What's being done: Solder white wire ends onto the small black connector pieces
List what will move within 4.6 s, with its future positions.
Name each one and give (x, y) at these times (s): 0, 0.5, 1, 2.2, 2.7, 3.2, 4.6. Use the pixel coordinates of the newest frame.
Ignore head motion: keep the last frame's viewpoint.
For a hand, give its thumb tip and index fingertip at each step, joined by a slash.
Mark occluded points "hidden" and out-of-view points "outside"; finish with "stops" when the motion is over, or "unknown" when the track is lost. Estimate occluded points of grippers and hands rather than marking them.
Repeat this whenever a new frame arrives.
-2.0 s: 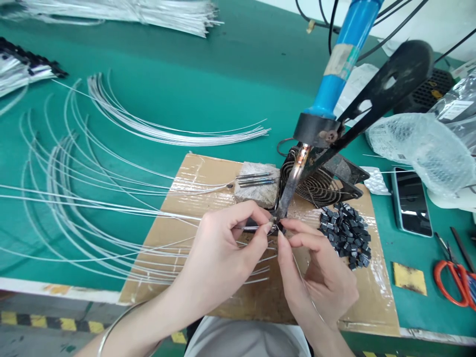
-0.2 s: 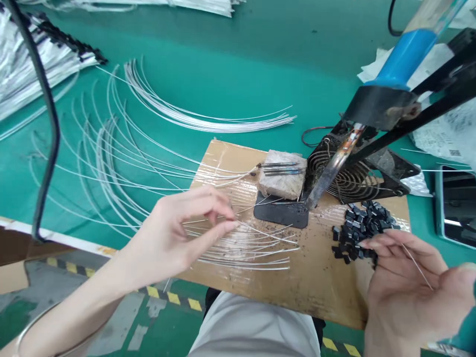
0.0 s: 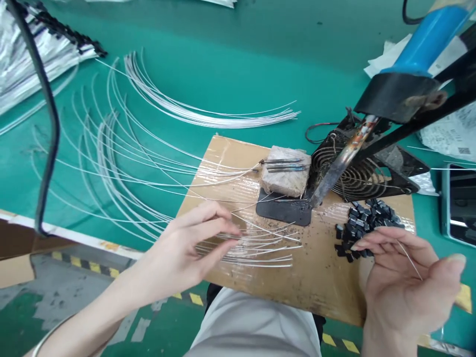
small bunch of white wires: hidden (135, 219) (125, 221) (152, 218) (164, 218) (171, 219) (179, 217)
small black connector: hidden hidden hidden hidden hidden (340, 246) (316, 240)
thin silver solder wire: (411, 261) (400, 259) (396, 258) (339, 286) (339, 288) (371, 276) (361, 289)
left hand: (232, 235)/(241, 238) (245, 233)/(255, 237) (253, 241)/(263, 246) (267, 253)/(253, 270) (276, 257)/(284, 272) (285, 253)/(276, 271) (292, 232)/(296, 246)
right hand: (462, 255)/(380, 233) (426, 246)/(375, 240) (420, 245)/(375, 241) (291, 262)/(296, 276) (295, 256)/(296, 273) (337, 222)/(338, 230) (321, 236)/(316, 235)

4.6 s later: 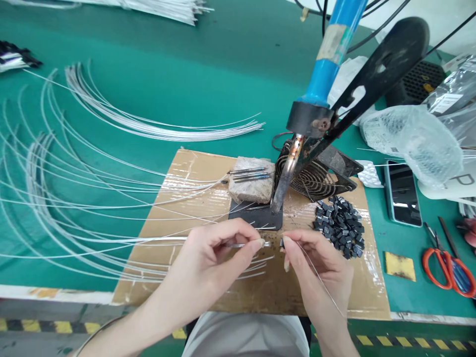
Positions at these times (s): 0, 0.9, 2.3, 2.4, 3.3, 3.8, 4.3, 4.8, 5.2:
small bunch of white wires: (130, 244) (137, 245) (137, 241) (137, 241) (138, 223) (138, 223) (134, 224) stops
small black connector: (283, 243) (276, 241) (274, 236) (274, 234) (271, 218) stops
thin silver solder wire: (321, 282) (315, 281) (312, 270) stops
left hand: (259, 240)/(264, 253) (258, 241)/(263, 253) (265, 235)/(266, 246) (265, 231)/(266, 242) (265, 213)/(262, 226) stops
right hand: (286, 238)/(283, 238) (280, 239)/(275, 240) (304, 240)/(297, 226) (301, 240)/(296, 240) (288, 228)/(293, 245) stops

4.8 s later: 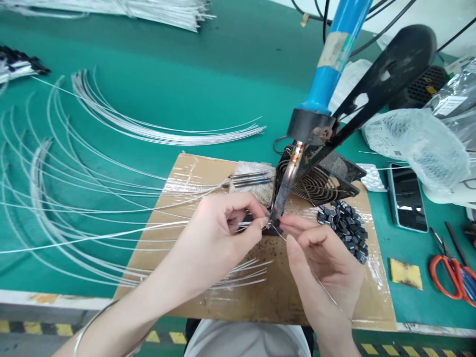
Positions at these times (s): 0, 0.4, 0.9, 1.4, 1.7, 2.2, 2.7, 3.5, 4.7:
right hand: (289, 237)/(294, 255) (288, 236)/(293, 254) (288, 238)/(292, 254) (288, 239)/(292, 254) (287, 239)/(291, 253) (286, 241)/(290, 254) (287, 239)/(289, 252) (285, 240)/(287, 250) (285, 240)/(285, 249)

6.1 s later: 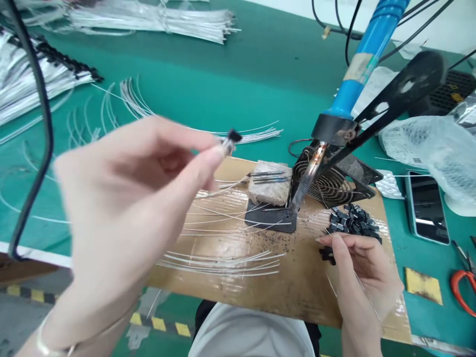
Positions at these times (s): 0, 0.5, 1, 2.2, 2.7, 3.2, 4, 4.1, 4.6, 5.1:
small bunch of white wires: (126, 174) (140, 204) (144, 199) stops
small black connector: (234, 137) (248, 180) hidden hidden hidden hidden hidden hidden hidden hidden
small bunch of white wires: hidden hidden (142, 223) (151, 224) (147, 226) (149, 226) (157, 228) (162, 231) (177, 230) (180, 229)
thin silver solder wire: (346, 273) (352, 266) (354, 272) (368, 288) (367, 286) (363, 287) (363, 286) (366, 290) (377, 288) (369, 298)
left hand: (222, 153)/(222, 151) (232, 170)/(227, 174) (230, 220)/(236, 215) (250, 233)/(256, 238) (249, 228)/(253, 232) (259, 230)/(264, 231) (268, 250)/(279, 258) (271, 260)/(274, 277) (275, 248)/(268, 262) (279, 239)/(273, 255)
right hand: (333, 236)/(336, 242) (331, 232)/(334, 238) (329, 233)/(333, 241) (349, 242)/(332, 249) (348, 243)/(334, 251) (342, 244)/(332, 252) (341, 241)/(331, 251) (341, 244)/(329, 253) (351, 239)/(340, 246) (322, 237)/(323, 238)

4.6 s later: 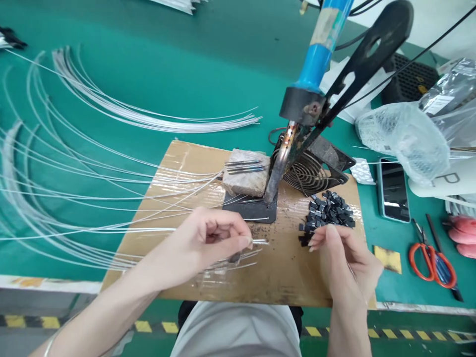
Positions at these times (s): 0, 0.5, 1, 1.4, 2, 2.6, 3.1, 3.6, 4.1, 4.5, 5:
small bunch of white wires: (126, 231) (128, 230) (128, 227) (131, 228) (134, 225) (138, 223) (139, 223) (138, 223) (133, 218) (132, 210) (130, 204)
small black connector: (303, 238) (303, 236) (301, 232) (295, 235) (281, 237) (270, 234) (265, 235) (266, 234) (264, 221) (265, 215) (265, 208)
thin silver solder wire: (348, 268) (342, 277) (340, 270) (332, 268) (319, 268) (310, 266) (306, 268) (305, 268) (309, 260) (300, 257) (299, 252)
left hand: (251, 240)/(244, 255) (255, 230)/(249, 248) (255, 229)/(251, 242) (254, 231)/(250, 245) (256, 228)/(255, 244) (256, 230)/(258, 244) (260, 232)/(258, 248) (261, 233)/(258, 247) (255, 221)/(254, 230) (258, 211)/(256, 222) (260, 204)/(257, 215)
right hand: (326, 225)/(317, 232) (301, 225)/(303, 226) (304, 225)/(305, 228) (296, 230)/(295, 233) (284, 229)/(282, 232) (274, 228)/(271, 230) (270, 228)/(266, 232) (270, 229)/(266, 231) (301, 228)/(296, 241) (278, 227)/(282, 239) (279, 221)/(285, 234)

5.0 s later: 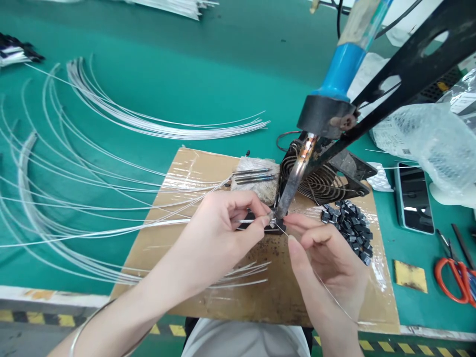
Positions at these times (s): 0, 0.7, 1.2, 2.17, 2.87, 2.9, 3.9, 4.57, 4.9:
small bunch of white wires: (134, 227) (133, 226) (132, 227) (129, 227) (125, 228) stops
right hand: (292, 237)/(300, 254) (294, 240)/(302, 257) (291, 241)/(299, 258) (290, 243)/(294, 256) (288, 244)/(292, 257) (288, 245)/(293, 257) (287, 243)/(291, 253) stops

